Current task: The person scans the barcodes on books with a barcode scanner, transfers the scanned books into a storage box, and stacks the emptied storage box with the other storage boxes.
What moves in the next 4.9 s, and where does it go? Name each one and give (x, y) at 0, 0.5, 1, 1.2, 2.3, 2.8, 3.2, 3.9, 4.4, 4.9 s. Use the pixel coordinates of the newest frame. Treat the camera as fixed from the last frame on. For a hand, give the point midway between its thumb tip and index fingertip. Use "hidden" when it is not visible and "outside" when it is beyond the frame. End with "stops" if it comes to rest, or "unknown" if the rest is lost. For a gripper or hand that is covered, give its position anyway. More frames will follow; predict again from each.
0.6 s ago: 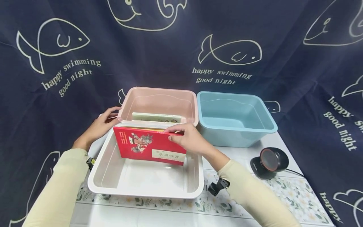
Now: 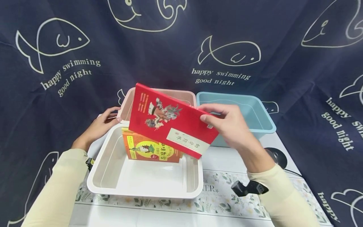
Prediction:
red book: (173, 121) (221, 129) (253, 154) (257, 165) (259, 171) (244, 126) (214, 103) (179, 82) (170, 93) (160, 110)
right hand: (201, 114) (251, 125) (286, 154) (288, 167) (289, 172) (278, 124) (244, 95) (200, 74) (187, 85) (176, 105)

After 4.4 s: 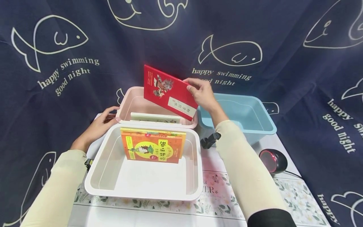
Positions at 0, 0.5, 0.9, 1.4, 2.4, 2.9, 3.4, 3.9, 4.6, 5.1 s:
red book: (170, 93) (160, 110) (156, 114) (150, 117) (155, 118) stops
orange book: (153, 147) (153, 147) (153, 147) (153, 147) (153, 147) (153, 147) (152, 148) (147, 151) stops
right hand: (187, 84) (176, 105) (171, 110) (167, 117) (174, 113) (182, 136) (176, 138) (173, 140) (172, 144) (164, 148)

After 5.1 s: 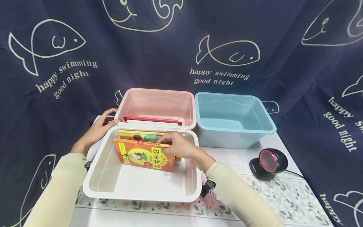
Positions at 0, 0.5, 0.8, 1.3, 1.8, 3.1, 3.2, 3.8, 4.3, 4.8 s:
orange book: (145, 155) (146, 157) (148, 158) (152, 151) (159, 134) (254, 160) (256, 166) (251, 184) (249, 182) (257, 145)
right hand: (162, 149) (162, 147) (163, 147) (171, 140) (184, 127) (284, 167) (286, 171) (280, 191) (280, 187) (293, 147)

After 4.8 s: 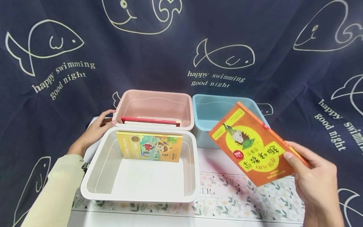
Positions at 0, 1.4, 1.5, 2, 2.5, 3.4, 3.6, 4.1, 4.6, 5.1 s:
orange book: (254, 145) (169, 93) (166, 95) (152, 110) (146, 116) (150, 118) (150, 118) hidden hidden hidden
right hand: (287, 147) (188, 84) (184, 86) (168, 103) (162, 116) (172, 113) (181, 122) (179, 136) (167, 140) (162, 142)

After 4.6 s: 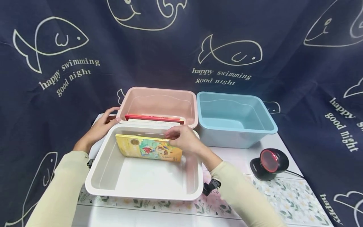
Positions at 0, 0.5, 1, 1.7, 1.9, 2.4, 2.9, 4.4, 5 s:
yellow illustrated book: (150, 148) (150, 147) (153, 150) (181, 115) (201, 118) (242, 145) (249, 174) (253, 137) (218, 103)
right hand: (170, 138) (166, 140) (168, 136) (210, 109) (232, 114) (275, 146) (280, 174) (292, 137) (249, 95)

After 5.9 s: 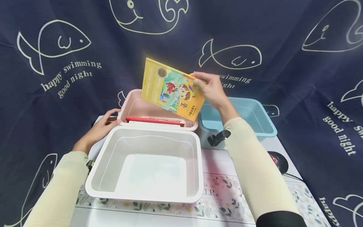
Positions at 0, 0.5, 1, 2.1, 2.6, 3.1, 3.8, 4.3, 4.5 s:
yellow illustrated book: (173, 90) (163, 98) (164, 93) (151, 115) (150, 117) (156, 118) stops
left hand: (123, 115) (122, 115) (123, 115) (123, 115) (123, 115) (113, 127) (99, 158) (99, 162) (97, 162)
right hand: (194, 78) (181, 85) (182, 81) (167, 115) (170, 118) (179, 114) (205, 167) (203, 172) (207, 170)

